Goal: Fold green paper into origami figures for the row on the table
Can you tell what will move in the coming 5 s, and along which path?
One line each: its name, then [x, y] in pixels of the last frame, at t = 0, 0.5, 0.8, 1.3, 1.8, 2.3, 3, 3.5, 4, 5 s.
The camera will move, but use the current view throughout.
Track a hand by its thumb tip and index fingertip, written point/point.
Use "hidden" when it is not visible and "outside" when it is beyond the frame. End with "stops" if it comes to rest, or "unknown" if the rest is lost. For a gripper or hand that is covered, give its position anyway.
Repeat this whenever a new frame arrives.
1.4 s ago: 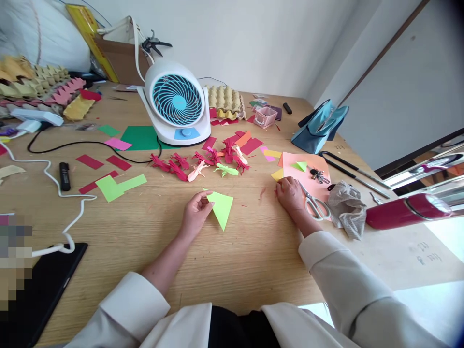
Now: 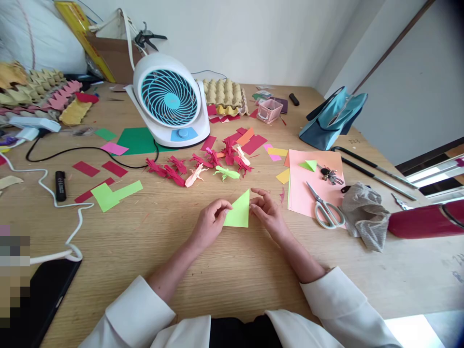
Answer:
folded lime green paper triangle: [240, 213] [235, 220] [234, 226] [232, 230] [232, 228] [233, 228] [232, 232] [238, 221] [237, 221] [233, 230]
left hand: [227, 210]/[231, 210] [219, 218]/[227, 221] [224, 221]/[229, 223] [236, 253]/[235, 224] [236, 246]/[234, 222] [228, 230]/[228, 233] [224, 224]/[232, 227] [235, 237]/[234, 227] [231, 231]/[232, 229] [228, 227]/[229, 229]
right hand: [250, 204]/[251, 192] [246, 213]/[247, 199] [245, 220]/[248, 213] [244, 219]/[248, 221] [247, 217]/[247, 214] [244, 224]/[243, 220] [246, 220]/[243, 218] [252, 210]/[251, 212] [250, 212]/[249, 214] [247, 228]/[243, 229]

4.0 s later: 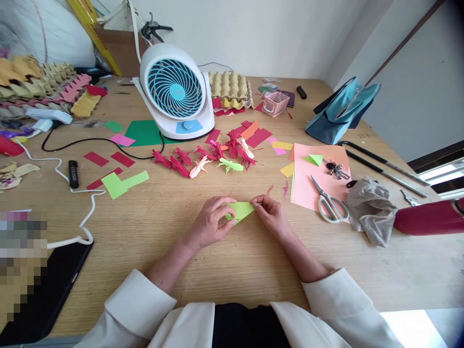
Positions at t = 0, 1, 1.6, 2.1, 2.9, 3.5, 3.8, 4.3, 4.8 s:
folded lime green paper triangle: [239, 211] [235, 220] [236, 220] [236, 221] [234, 220] [233, 219] [234, 218] [237, 217] [239, 217]
left hand: [234, 220]/[235, 218] [231, 217]/[231, 219] [233, 214]/[233, 219] [231, 211]/[231, 212] [230, 210]/[230, 211] [226, 220]/[235, 216] [228, 224]/[239, 216] stops
right hand: [253, 202]/[251, 205] [249, 219]/[245, 219] [245, 218]/[246, 219] [246, 214]/[250, 219] [246, 214]/[240, 214] [245, 217]/[238, 217] [244, 216]/[238, 218] [256, 219]/[247, 214] [261, 227]/[252, 222]

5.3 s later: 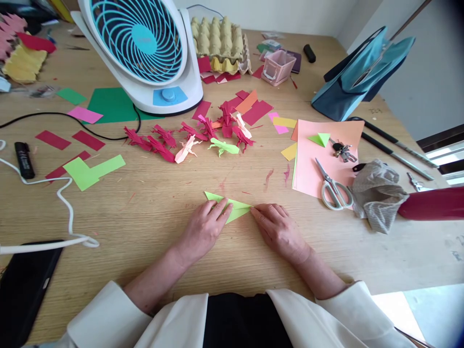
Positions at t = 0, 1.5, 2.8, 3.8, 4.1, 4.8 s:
left hand: [222, 218]/[233, 207] [217, 221]/[240, 208] [218, 220]/[240, 205] [217, 228]/[220, 209] [219, 229]/[222, 209] [229, 230]/[228, 207]
right hand: [259, 221]/[248, 211] [257, 219]/[250, 208] [254, 221]/[248, 205] [251, 221]/[246, 204] [247, 222]/[245, 204] [238, 226]/[239, 213]

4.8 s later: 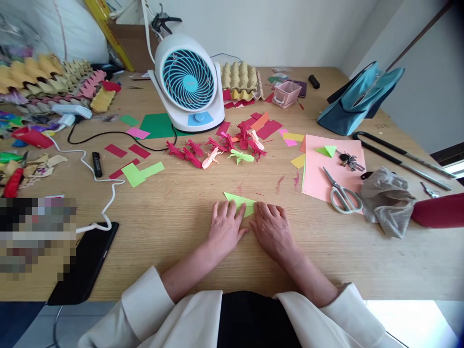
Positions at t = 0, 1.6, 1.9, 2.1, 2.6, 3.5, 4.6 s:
black smartphone: [86, 263] [87, 264] [94, 256] [86, 259] stops
left hand: [245, 225]/[245, 205] [68, 257]/[56, 245] [94, 242]/[95, 240] [189, 222]/[194, 216] [238, 206]/[237, 195] [242, 208]/[241, 198] [246, 210]/[244, 203]
right hand: [253, 221]/[254, 210] [55, 306]/[78, 271] [130, 282]/[121, 283] [193, 244]/[192, 252] [253, 202]/[251, 194] [253, 207]/[257, 214] [248, 209]/[250, 213]

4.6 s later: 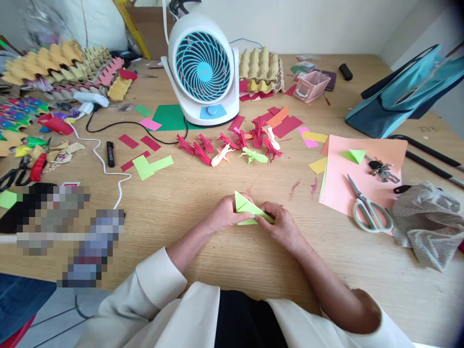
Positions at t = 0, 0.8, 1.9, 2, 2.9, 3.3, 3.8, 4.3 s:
folded lime green paper triangle: [250, 209] [245, 206] [242, 199] [246, 204] [253, 219] [251, 222] [251, 224] [253, 220]
left hand: [254, 216]/[252, 208] [249, 210]/[243, 201] [236, 198]/[229, 193] [242, 203]/[234, 197] [254, 212]/[248, 213] [255, 212]/[253, 213] [253, 207]/[248, 213] [256, 210]/[252, 208]
right hand: [256, 215]/[258, 219] [260, 216]/[270, 224] [276, 207]/[278, 214] [272, 207]/[273, 213] [258, 215]/[265, 225] [256, 217]/[259, 223] [257, 217]/[260, 225] [259, 213]/[262, 220]

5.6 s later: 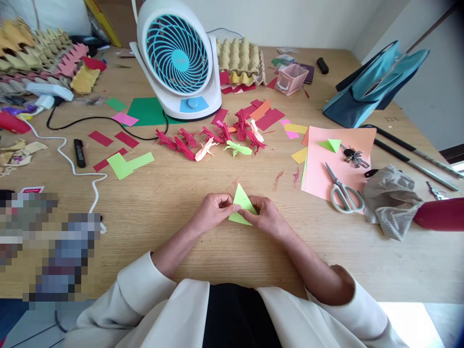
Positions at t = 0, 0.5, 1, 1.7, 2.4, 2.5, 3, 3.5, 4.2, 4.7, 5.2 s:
folded lime green paper triangle: [242, 204] [231, 198] [230, 198] [240, 208] [240, 206] [241, 206] [239, 202] [238, 220] [241, 197] [244, 206] [244, 206]
left hand: [242, 207]/[229, 213] [229, 196]/[218, 202] [228, 195]/[218, 201] [237, 205]/[226, 209] [236, 201]/[227, 206] [236, 201]/[227, 206] [233, 196]/[230, 198] [236, 205]/[237, 206] [238, 200]/[232, 205] [237, 204]/[235, 210] [236, 205]/[234, 210]
right hand: [239, 209]/[249, 216] [245, 208]/[250, 214] [248, 216]/[259, 219] [243, 213]/[255, 219] [246, 213]/[256, 219] [246, 212]/[257, 218] [252, 199]/[250, 210] [239, 218]/[232, 209] [242, 203]/[249, 201] [242, 204]/[248, 206] [240, 206]/[248, 207]

